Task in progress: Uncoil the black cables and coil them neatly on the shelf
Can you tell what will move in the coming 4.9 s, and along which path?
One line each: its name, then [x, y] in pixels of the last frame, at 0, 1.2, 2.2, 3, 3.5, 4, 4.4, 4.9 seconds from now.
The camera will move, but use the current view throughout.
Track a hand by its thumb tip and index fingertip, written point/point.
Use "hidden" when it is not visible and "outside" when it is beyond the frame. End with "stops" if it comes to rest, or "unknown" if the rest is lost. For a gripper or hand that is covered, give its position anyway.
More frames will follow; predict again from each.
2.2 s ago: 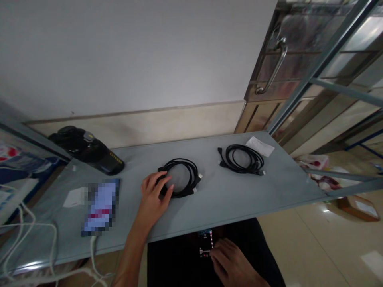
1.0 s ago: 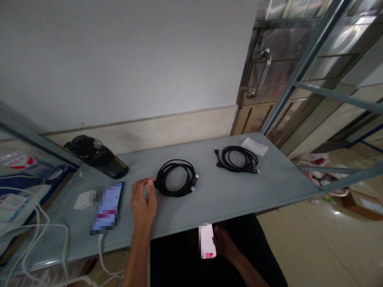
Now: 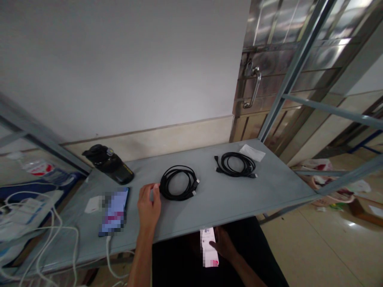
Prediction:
right hand: [213, 243]/[211, 234] [219, 247]/[214, 244] [214, 259]/[209, 240] [214, 254]/[212, 235] [212, 250]/[212, 236] [220, 246]/[218, 240] [216, 255]/[214, 236] [223, 237]/[221, 238]

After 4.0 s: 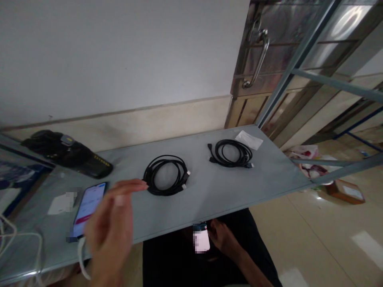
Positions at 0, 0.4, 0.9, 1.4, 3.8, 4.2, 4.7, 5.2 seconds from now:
black cable: [232, 152] [232, 152] [232, 152] [232, 152] hidden hidden [176, 216] [172, 216]
right hand: [210, 232]/[208, 227] [206, 240]/[205, 222] [214, 226]/[212, 227] [231, 170]/[232, 161] unknown

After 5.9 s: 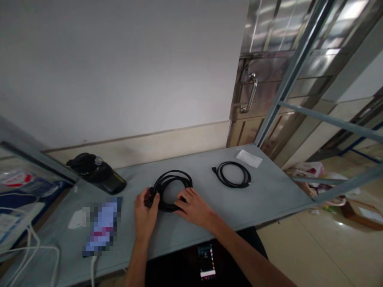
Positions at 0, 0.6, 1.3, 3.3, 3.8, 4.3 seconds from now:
black cable: [233, 175] [233, 175] [235, 172] [213, 219] [210, 218] [176, 210]
right hand: [174, 214]/[178, 207] [172, 215]/[175, 204] [225, 183]/[228, 184] [335, 198]/[319, 203] [241, 215]/[231, 211] [171, 249]/[165, 227]

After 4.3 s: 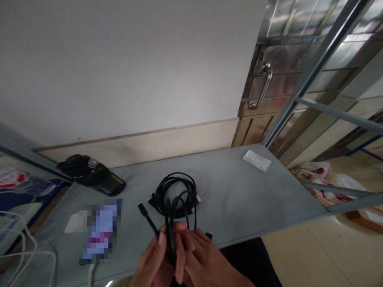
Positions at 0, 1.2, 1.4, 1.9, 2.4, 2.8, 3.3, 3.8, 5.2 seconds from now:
black cable: [178, 222] [175, 195] [180, 194] [196, 196] [196, 196] [196, 196] [195, 193] [223, 171] [221, 173]
bundle of coiled black cables: [175, 195] [175, 195] [175, 195] [175, 195] [175, 195] [175, 195] [194, 197] [222, 175] [222, 175]
left hand: [164, 237]/[175, 227] [165, 193]/[162, 184] [167, 194]/[164, 182] [174, 163]/[178, 169] [169, 161]/[174, 169] [176, 164]/[180, 172] [175, 164]/[180, 173] [172, 163]/[177, 171] [168, 163]/[170, 170]
right hand: [173, 269]/[166, 243] [172, 209]/[184, 201] [189, 172]/[188, 173] [208, 157]/[208, 168] [212, 154]/[219, 168] [211, 155]/[218, 168] [176, 230]/[186, 208] [212, 188]/[222, 188] [211, 187]/[221, 187]

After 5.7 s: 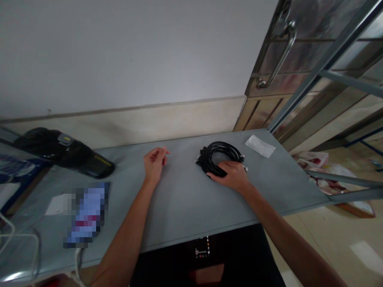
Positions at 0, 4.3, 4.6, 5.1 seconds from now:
black cable: [221, 158] [240, 144] [237, 145] [296, 107]
bundle of coiled black cables: [221, 160] [231, 166] stops
left hand: [166, 147]/[169, 155] [248, 144]/[251, 152] [235, 159]/[240, 159] [198, 160]/[196, 142]
right hand: [209, 173]/[219, 173] [236, 160]/[230, 158] unknown

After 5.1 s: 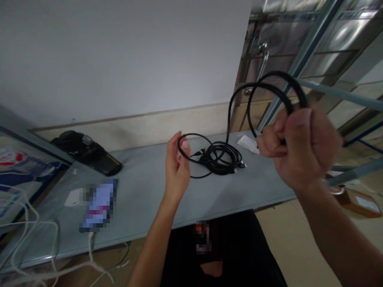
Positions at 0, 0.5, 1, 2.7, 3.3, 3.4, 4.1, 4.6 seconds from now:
black cable: [251, 104] [193, 175] [194, 196] [187, 199] [155, 205] [154, 205] [180, 197] [181, 198]
left hand: [187, 145]/[187, 134] [198, 181]/[196, 152] [158, 212]/[147, 203] [124, 211]/[128, 202] [134, 219]/[145, 210] [140, 218]/[139, 209] [165, 211]/[164, 200] [190, 217]/[184, 204]
right hand: [296, 110]/[282, 134] [183, 192]/[198, 187] [202, 187]/[207, 193] [235, 192]/[229, 192] [148, 240]/[143, 231] [152, 237]/[144, 226] [197, 198]/[191, 184] [201, 198]/[193, 194]

